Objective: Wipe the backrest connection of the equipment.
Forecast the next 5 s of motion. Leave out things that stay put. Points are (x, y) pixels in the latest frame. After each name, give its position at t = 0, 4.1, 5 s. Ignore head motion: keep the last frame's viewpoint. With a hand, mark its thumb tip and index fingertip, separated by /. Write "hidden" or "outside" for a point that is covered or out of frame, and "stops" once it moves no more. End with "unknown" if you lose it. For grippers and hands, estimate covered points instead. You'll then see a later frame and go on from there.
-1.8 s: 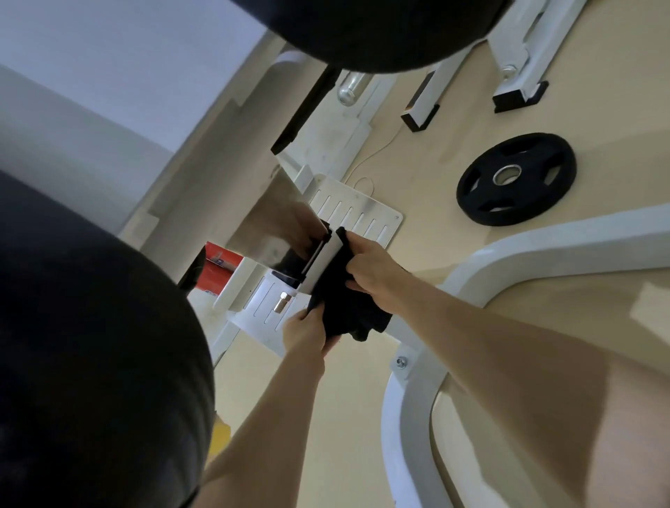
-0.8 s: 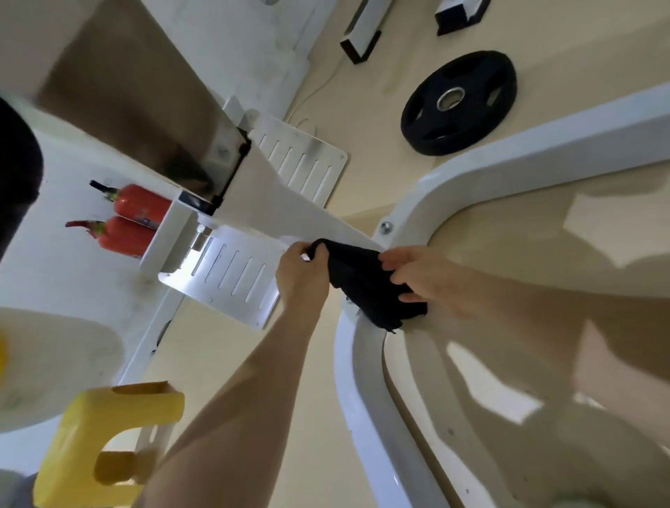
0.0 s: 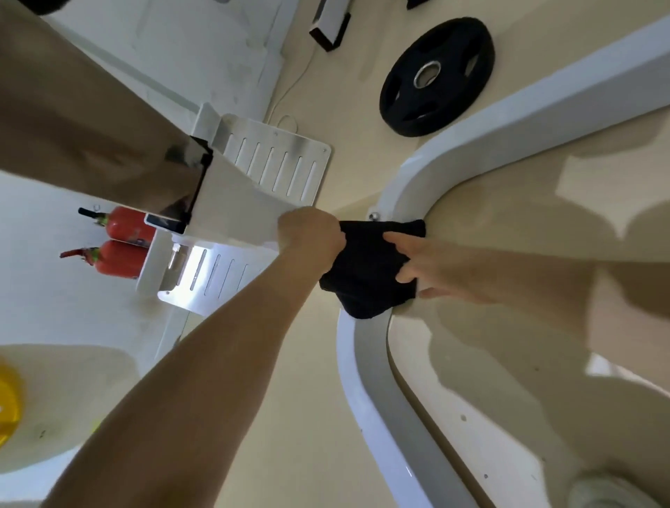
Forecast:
black cleaning cloth: (368, 267) outside (460, 487)
left hand: (326, 231)/(316, 241) outside (450, 504)/outside
right hand: (398, 277)/(384, 232) outside outside

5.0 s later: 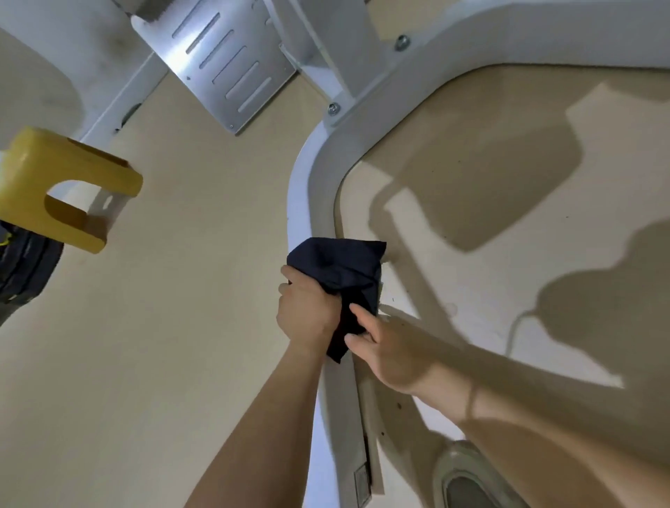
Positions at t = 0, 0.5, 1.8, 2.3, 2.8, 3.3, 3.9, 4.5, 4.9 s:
black cleaning cloth: (343, 275) (337, 206) (341, 193) (359, 155) (388, 141) (366, 174) (375, 284) (336, 386) (490, 166)
left hand: (329, 288)/(297, 279) (321, 223)/(288, 199) (313, 191)/(299, 149) (340, 169)/(323, 126) (334, 175)/(344, 146) (313, 194)/(313, 193) (337, 258)/(341, 258) (318, 310)/(318, 313) (433, 176)/(423, 180)
right hand: (345, 329)/(350, 296) (384, 291)/(375, 267) (335, 240)/(343, 223) (332, 150)/(340, 153) (346, 145)/(367, 130) (330, 184)/(339, 174) (332, 296)/(337, 276) (340, 358)/(342, 365) (492, 128)/(490, 140)

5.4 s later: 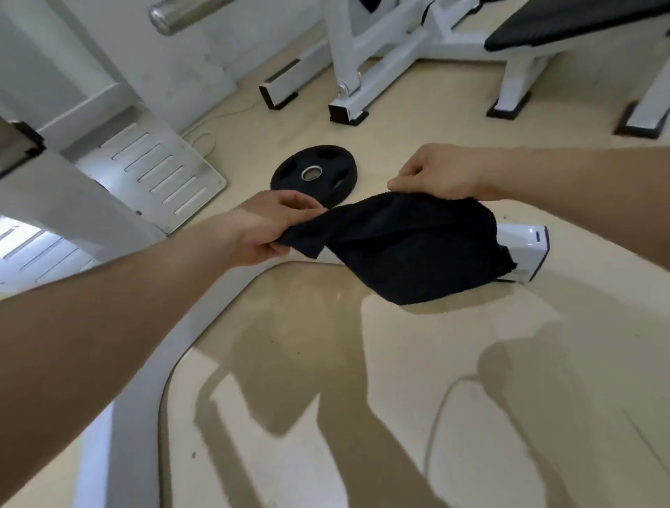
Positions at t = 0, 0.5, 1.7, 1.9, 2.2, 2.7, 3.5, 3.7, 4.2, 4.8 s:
black cleaning cloth: (410, 246) (469, 226) (433, 248) (421, 244) (403, 246) (395, 247) (274, 249) (282, 243) (248, 253) (217, 280)
left hand: (325, 213)/(323, 213) (396, 261)/(415, 258) (359, 238)/(358, 203) (453, 270)/(462, 214) (422, 263)/(414, 225) (440, 257)/(431, 228) (283, 254)/(266, 231) (289, 251)/(281, 222) (224, 265)/(226, 236) (210, 293)/(185, 278)
right hand: (387, 180)/(408, 205) (488, 234)/(491, 224) (504, 254)/(497, 227) (466, 260)/(474, 218) (471, 260)/(473, 209) (437, 220)/(432, 200) (364, 244)/(367, 210) (367, 253)/(369, 213) (315, 263)/(314, 227) (266, 284)/(276, 259)

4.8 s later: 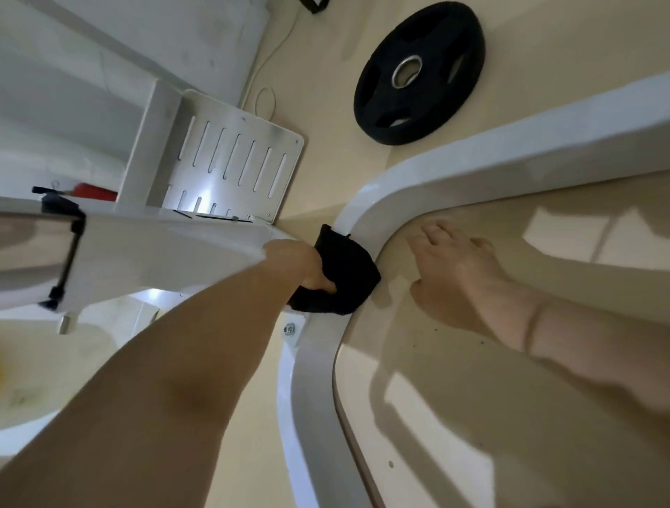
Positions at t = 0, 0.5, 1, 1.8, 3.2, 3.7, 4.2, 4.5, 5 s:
black cleaning cloth: (340, 272) (336, 286) (338, 314) (401, 235) (456, 178) (529, 149) outside outside outside
left hand: (339, 292)/(306, 279) (317, 325)/(326, 288) (336, 336)/(342, 300) (399, 236)/(400, 231) (462, 187)/(428, 155) (506, 168)/(493, 125) outside outside/(661, 86) outside
right hand: (411, 275)/(408, 230) (368, 339)/(368, 316) (398, 353)/(400, 318) (465, 296)/(454, 281) (534, 163)/(533, 153) (512, 184)/(488, 126) outside outside outside

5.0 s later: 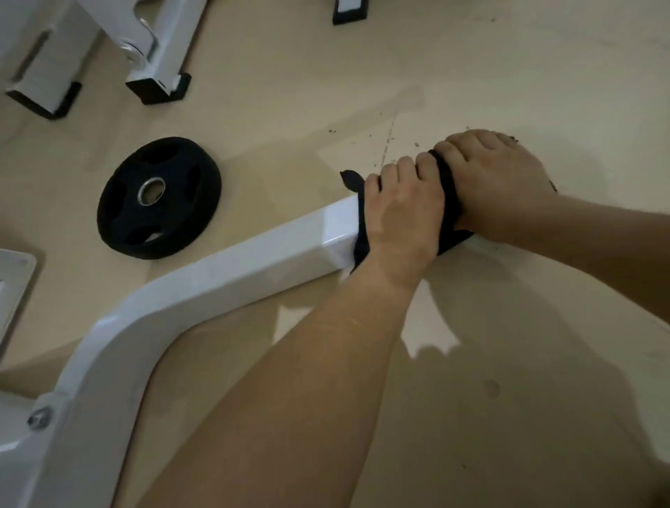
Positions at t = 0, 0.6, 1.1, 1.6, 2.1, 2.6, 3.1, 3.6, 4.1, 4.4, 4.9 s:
black cleaning cloth: (447, 204) (231, 276) (145, 328) (57, 422) outside outside outside outside (122, 427) (162, 353) (136, 356)
left hand: (421, 210)/(413, 166) (222, 307)/(199, 273) (132, 373)/(89, 353) outside outside unknown
right hand: (446, 207)/(446, 151) (233, 284)/(228, 247) (124, 361)/(98, 324) (10, 499)/(12, 427) outside outside unknown

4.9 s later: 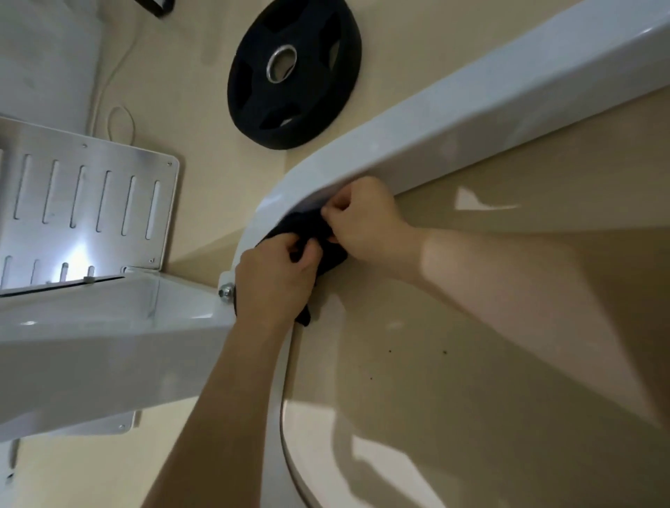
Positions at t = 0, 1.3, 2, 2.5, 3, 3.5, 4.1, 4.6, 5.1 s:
black cleaning cloth: (306, 239) outside outside outside outside outside hidden hidden hidden
left hand: (310, 233)/(303, 265) outside outside outside outside outside unknown
right hand: (326, 203)/(328, 218) outside outside outside outside outside unknown

